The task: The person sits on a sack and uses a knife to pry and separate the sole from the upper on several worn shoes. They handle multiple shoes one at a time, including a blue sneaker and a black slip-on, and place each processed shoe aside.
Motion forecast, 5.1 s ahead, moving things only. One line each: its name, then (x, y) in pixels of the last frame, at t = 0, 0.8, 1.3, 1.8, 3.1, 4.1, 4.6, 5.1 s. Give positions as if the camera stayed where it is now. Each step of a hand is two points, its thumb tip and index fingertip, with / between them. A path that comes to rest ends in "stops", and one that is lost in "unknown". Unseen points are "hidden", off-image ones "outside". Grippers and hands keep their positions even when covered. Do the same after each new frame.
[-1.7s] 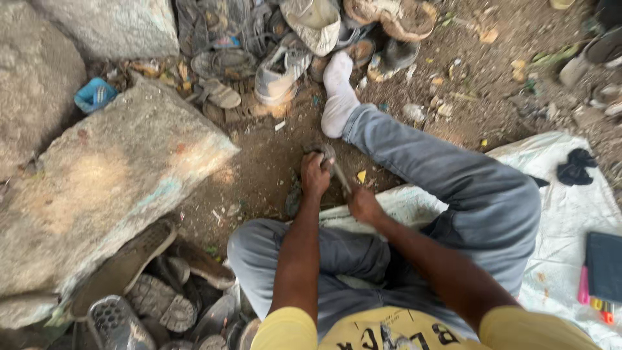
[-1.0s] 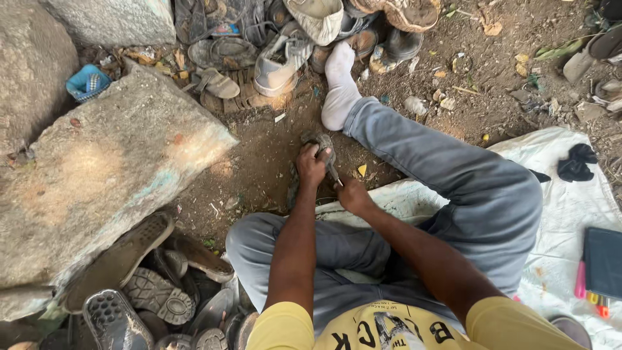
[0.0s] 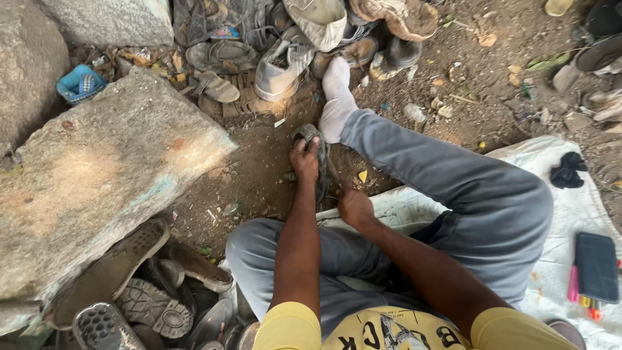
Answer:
knife with blue-banded handle: (336, 181) (336, 174) (333, 168) (331, 180) (341, 222) (341, 208) stops
worn dark shoe sole: (319, 160) (317, 165) (317, 160) (316, 163) (324, 170) (326, 173) (325, 167) (329, 166)
left hand: (315, 139)/(309, 151) (310, 139)/(308, 136) (307, 137)/(308, 137) (301, 136)/(303, 138) (328, 162)/(314, 167) (321, 159)/(312, 168) (317, 154)/(312, 165) (311, 152)/(312, 165)
right hand: (339, 193)/(341, 178) (338, 185)/(342, 171) (335, 189)/(338, 184) (331, 194)/(338, 192) (346, 237)/(347, 229) (343, 221)/(344, 210) (336, 220)/(339, 212) (338, 226)/(342, 215)

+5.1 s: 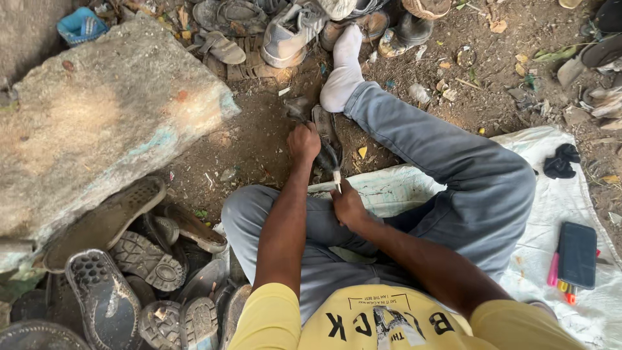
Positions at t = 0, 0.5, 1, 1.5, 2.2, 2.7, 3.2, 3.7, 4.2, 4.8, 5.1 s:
knife with blue-banded handle: (337, 179) (343, 182) (331, 204) (331, 180) (338, 180) (317, 136) (318, 151) (321, 150) (334, 164) (314, 152) (335, 161)
worn dark shoe sole: (328, 138) (331, 141) (342, 138) (323, 143) (324, 141) (318, 124) (319, 129) (316, 129) (319, 130) (318, 129) (324, 134)
worn dark shoe upper: (299, 113) (302, 113) (307, 121) (278, 145) (283, 148) (282, 147) (276, 152) (271, 161) (271, 163) (283, 176) (287, 180)
left hand: (311, 122)/(311, 137) (310, 123)/(311, 138) (319, 133)/(322, 147) (290, 149)/(288, 155) (315, 148)/(310, 155) (309, 144)/(305, 150) (307, 151)/(302, 155) (305, 157)/(300, 159) (306, 158)/(301, 159) (309, 164)/(303, 169) (317, 169)/(311, 173)
right hand: (333, 194)/(337, 185) (337, 196)/(340, 191) (336, 221)/(336, 210) (341, 200)/(340, 182) (343, 197)/(347, 182) (322, 149)/(318, 131) (330, 164)/(320, 147) (332, 163)/(326, 146) (350, 172)/(337, 155) (331, 164)/(315, 151) (351, 173)/(338, 158)

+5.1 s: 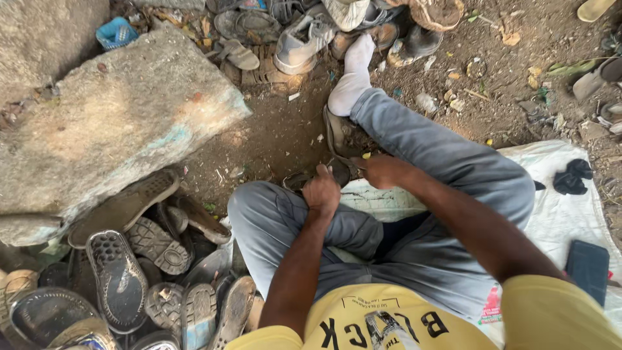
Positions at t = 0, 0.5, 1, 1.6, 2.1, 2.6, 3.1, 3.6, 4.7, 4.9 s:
knife with blue-banded handle: (350, 163) (333, 159) (375, 159) (337, 170) (346, 154) (356, 138) (364, 138) (374, 145) (585, 100) (527, 115)
worn dark shoe sole: (339, 136) (337, 132) (333, 130) (333, 130) (333, 130) (331, 123) (322, 134) (303, 119) (338, 119) (401, 92)
worn dark shoe upper: (302, 180) (306, 181) (307, 152) (292, 165) (450, 14) hidden hidden hidden hidden hidden
left hand: (332, 171)/(326, 174) (332, 185)/(330, 181) (310, 143)/(300, 148) (309, 151)/(304, 138) (456, 44)/(444, 4) (323, 123)/(313, 130) (304, 148)/(295, 149) (303, 141)/(295, 139) (359, 137)/(349, 132) (411, 120)/(393, 107)
right hand: (365, 176)/(353, 160) (357, 173)/(335, 156) (382, 176)/(378, 161) (349, 183)/(345, 163) (350, 172)/(348, 153) (359, 160)/(362, 146) (367, 155)/(371, 136) (373, 156)/(380, 134) (555, 145)/(575, 114) (519, 152)/(535, 124)

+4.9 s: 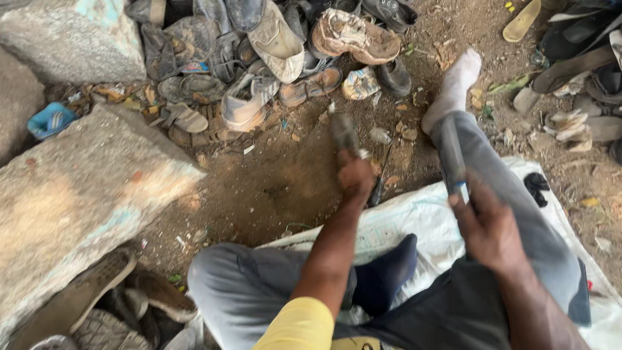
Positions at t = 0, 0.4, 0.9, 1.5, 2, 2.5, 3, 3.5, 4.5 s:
knife with blue-banded handle: (454, 160) (491, 162) (482, 165) (385, 168) (401, 123) (383, 131) (368, 138) (356, 144) hidden
worn dark shoe sole: (345, 138) (276, 133) (347, 130) (299, 159) (261, 179) (242, 157) (353, 96) (347, 131) (403, 74)
black-handled awl: (378, 187) (378, 187) (378, 187) (378, 187) (389, 190) (400, 194) (413, 198) (409, 197) (402, 194)
left hand: (363, 160)/(344, 150) (336, 162)/(319, 155) (359, 156)/(344, 149) (308, 181)/(296, 172) (267, 191)/(260, 186) (255, 178)/(240, 164) (348, 118)/(336, 103) (331, 127)/(334, 127) (312, 133)/(313, 131)
right hand: (454, 199)/(464, 168) (483, 207)/(490, 173) (482, 204)/(486, 170) (381, 197)/(391, 188) (382, 153)/(401, 144) (385, 149)/(385, 141) (413, 195)/(425, 189) (349, 149)/(353, 158) (407, 103)/(406, 100)

